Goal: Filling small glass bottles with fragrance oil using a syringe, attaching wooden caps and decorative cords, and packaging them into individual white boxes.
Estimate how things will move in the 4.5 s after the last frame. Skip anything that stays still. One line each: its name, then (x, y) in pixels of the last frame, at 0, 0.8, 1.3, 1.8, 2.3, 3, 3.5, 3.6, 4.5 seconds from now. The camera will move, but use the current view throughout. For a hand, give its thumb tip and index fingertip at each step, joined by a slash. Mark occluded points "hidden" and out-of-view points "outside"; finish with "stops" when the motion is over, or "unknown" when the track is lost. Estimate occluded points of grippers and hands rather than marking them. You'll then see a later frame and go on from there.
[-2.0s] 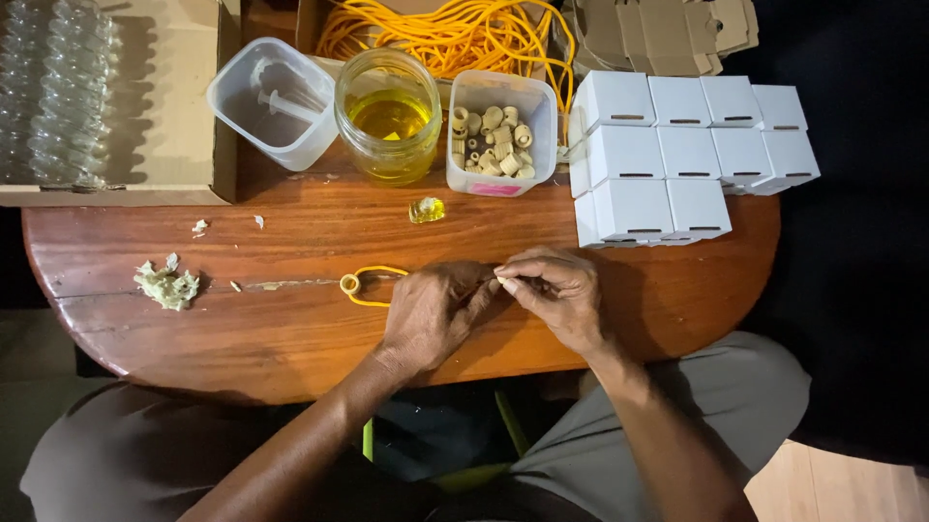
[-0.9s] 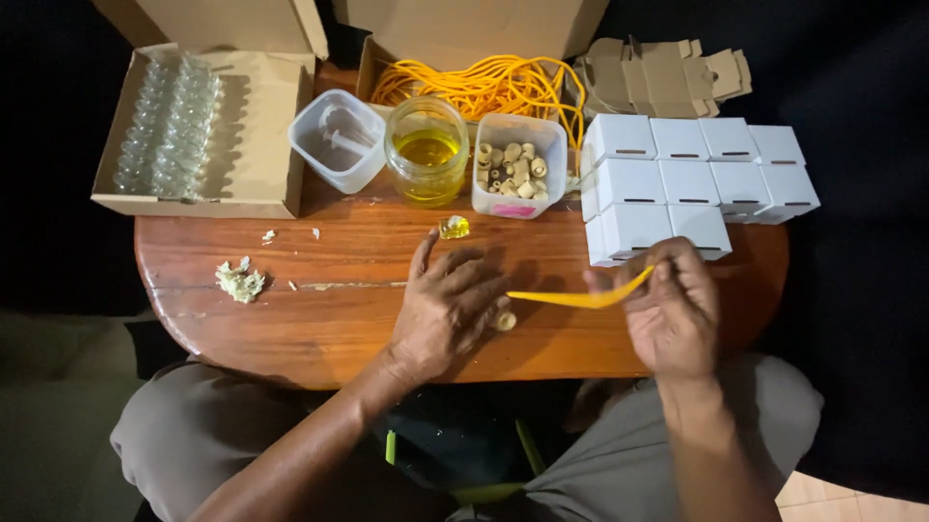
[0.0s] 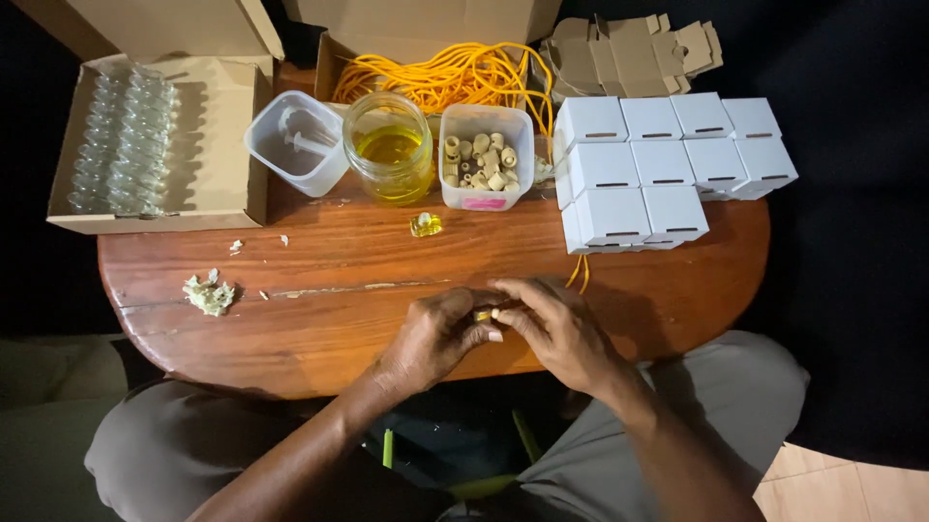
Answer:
wooden cap with orange cord: (483, 315) (487, 306) (485, 307) (483, 310) (483, 308) (497, 303) (527, 274) (522, 279) (513, 298)
small glass bottle of yellow oil: (425, 225) (425, 225) (425, 225) (425, 225) (425, 225) (427, 225) (490, 295) (490, 298) (495, 306)
left hand: (507, 328)/(503, 305) (498, 312)/(505, 292) (499, 316)/(500, 303) (494, 318)/(494, 308) (482, 318)/(482, 259) (433, 235)/(415, 218) (504, 300)/(498, 279) (508, 303)/(504, 282) (501, 319)/(507, 296)
right hand: (501, 307)/(494, 278) (500, 310)/(501, 303) (503, 302)/(496, 297) (495, 304)/(504, 310) (476, 320)/(474, 293) (490, 316)/(488, 289) (524, 284)/(517, 263) (519, 288)/(513, 266) (504, 309)/(498, 276)

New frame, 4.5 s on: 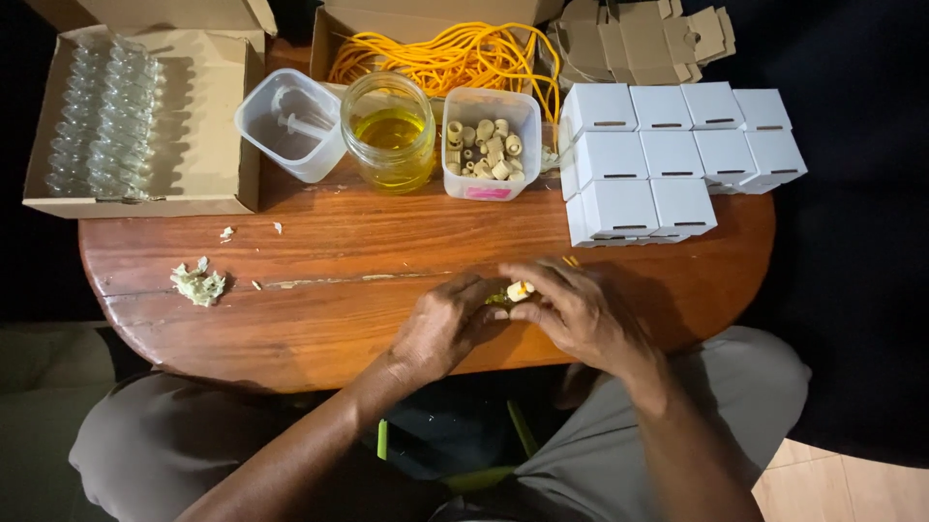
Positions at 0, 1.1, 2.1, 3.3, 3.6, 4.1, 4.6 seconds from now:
wooden cap with orange cord: (518, 291) (518, 293) (516, 295) (505, 285) (505, 294) (500, 282) (480, 264)
left hand: (504, 312)/(510, 288) (507, 312)/(512, 287) (509, 312)/(512, 287) (499, 298)/(505, 276) (508, 305)/(509, 283) (492, 293)/(500, 268) (466, 285)/(472, 230)
right hand: (508, 303)/(503, 268) (508, 304)/(514, 290) (506, 306)/(512, 286) (529, 282)/(527, 264) (525, 288)/(521, 288) (555, 268)/(555, 291) (469, 280)/(477, 261)

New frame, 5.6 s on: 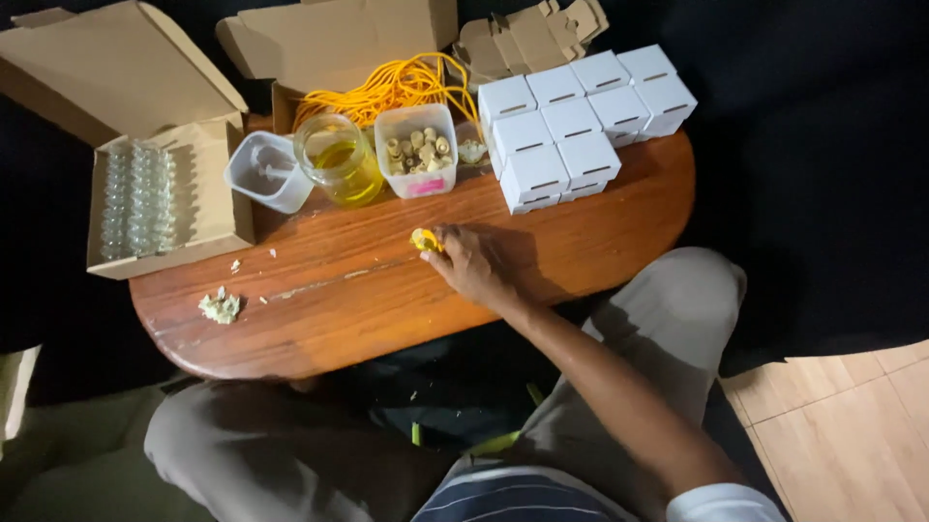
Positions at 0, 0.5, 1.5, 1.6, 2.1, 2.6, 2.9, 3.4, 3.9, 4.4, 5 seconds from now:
wooden cap with orange cord: (421, 236) (417, 234) (397, 215) (398, 215) (398, 216) (394, 213) (395, 219) (398, 217) (387, 207) stops
small glass bottle of yellow oil: (427, 244) (420, 239) (397, 226) (399, 226) (399, 226) (395, 223) (398, 229) (391, 225) (383, 221) stops
left hand: (399, 359)/(401, 327) (308, 445)/(314, 417) (149, 481)/(160, 468) (128, 483)/(140, 473) unknown
right hand: (421, 248)/(436, 238) (420, 247)/(433, 239) (401, 235)/(416, 226) (401, 234)/(417, 226) (409, 234)/(405, 202) (417, 228)/(413, 214) (417, 231)/(418, 223) (414, 232)/(415, 221) (453, 245)/(435, 224) (454, 241)/(430, 211) (459, 247)/(431, 217)

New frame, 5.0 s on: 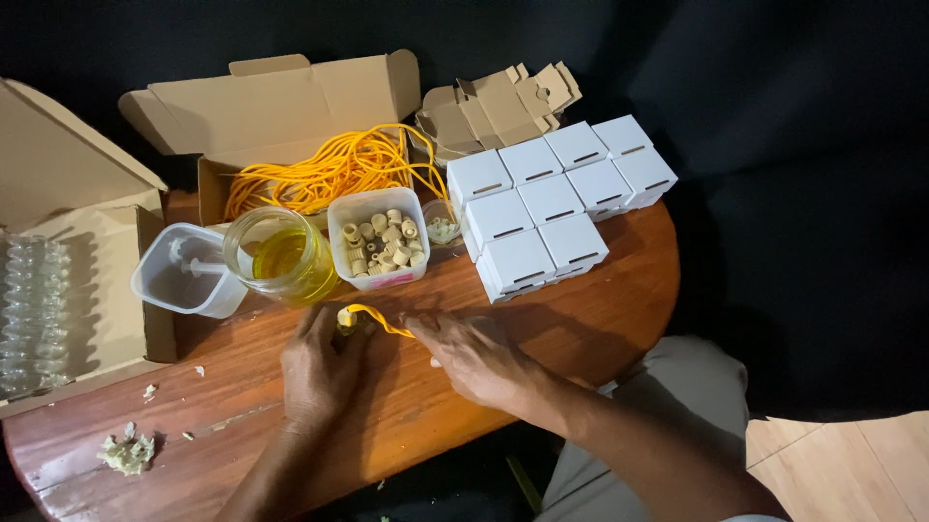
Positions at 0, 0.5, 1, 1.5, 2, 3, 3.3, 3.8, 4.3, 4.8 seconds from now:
foldable brown and white cardboard box: (496, 110) (496, 110) (496, 110) (498, 104) (504, 104) (440, 380) (450, 374) (425, 362) (420, 359) (427, 371)
left hand: (373, 325)/(354, 313) (374, 322)/(351, 317) (372, 318)/(354, 317) (372, 321)/(351, 323) (373, 319)/(351, 317) (407, 396)/(414, 370) (398, 370)/(407, 384) (372, 371)/(367, 333) (365, 362)/(359, 317) (381, 362)/(381, 321)
right hand: (439, 351)/(405, 319) (453, 336)/(430, 327) (568, 182)/(565, 189) (423, 138)/(442, 121) (454, 116)/(463, 125) (463, 495)/(461, 482) (457, 380)/(473, 315) (437, 328)/(420, 284) (446, 326)/(430, 280) (420, 335)/(407, 280)

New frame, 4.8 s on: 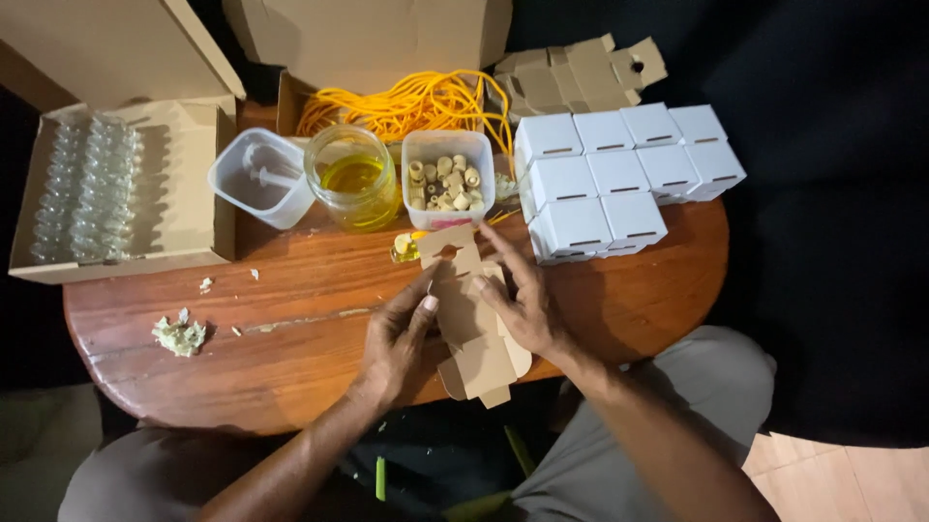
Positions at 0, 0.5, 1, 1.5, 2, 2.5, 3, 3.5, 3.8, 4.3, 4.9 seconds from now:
foldable brown and white cardboard box: (472, 316) (473, 332) (468, 341) (468, 343) (468, 339) (476, 339) (462, 353) (490, 366) (496, 366) (456, 299) (473, 302)
left hand: (440, 294)/(443, 257) (434, 299)/(435, 286) (439, 298)/(438, 287) (440, 294)/(448, 279) (439, 293)/(444, 278) (447, 297)/(448, 283) (427, 295)/(433, 288) (465, 311)/(460, 298) (454, 320)/(461, 285) (416, 309)/(409, 277) (445, 312)/(443, 286)
right hand: (478, 277)/(475, 222) (507, 262)/(490, 270) (486, 279)/(474, 268) (469, 287)/(462, 265) (496, 277)/(471, 260) (483, 290)/(468, 262) (473, 353)/(460, 270) (476, 355)/(458, 289) (482, 334)/(469, 292) (488, 324)/(489, 282) (449, 323)/(471, 253)

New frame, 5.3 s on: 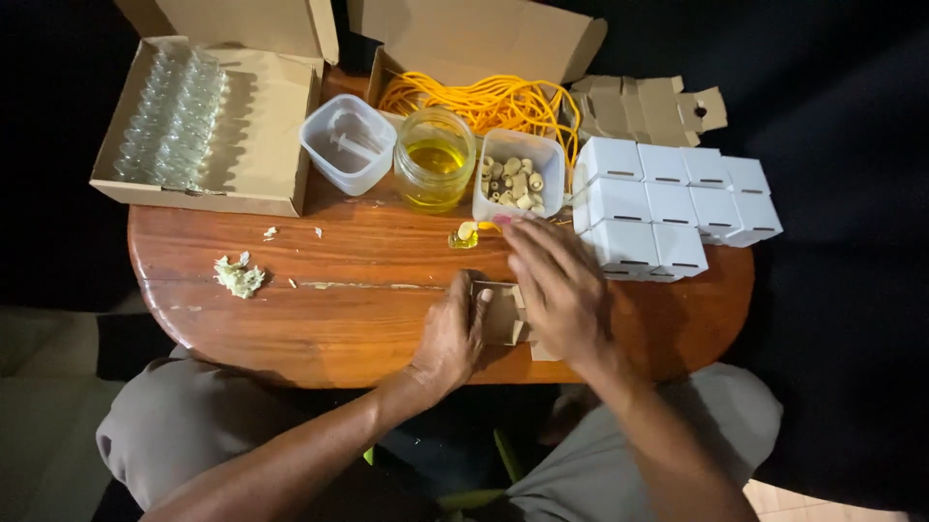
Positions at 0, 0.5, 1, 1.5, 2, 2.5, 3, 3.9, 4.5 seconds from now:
wooden cap with orange cord: (467, 231) (478, 225) (509, 294) (503, 282) (499, 282) stops
small glass bottle of yellow oil: (463, 239) (469, 236) (497, 312) (494, 314) stops
left hand: (492, 290)/(487, 284) (491, 288)/(484, 282) (490, 285)/(499, 274) (493, 275)/(497, 273) (481, 274)/(486, 272) (479, 276)/(484, 271) (473, 272)/(481, 268) (481, 276)/(477, 268) (484, 278)/(484, 270)
right hand: (509, 261)/(500, 230) (482, 234)/(477, 221) (512, 300)/(499, 288) (502, 293)/(495, 265) (581, 305)/(572, 299) (509, 282)/(499, 272) (501, 286)/(492, 281) (532, 296)/(516, 258) (514, 311)/(503, 296)

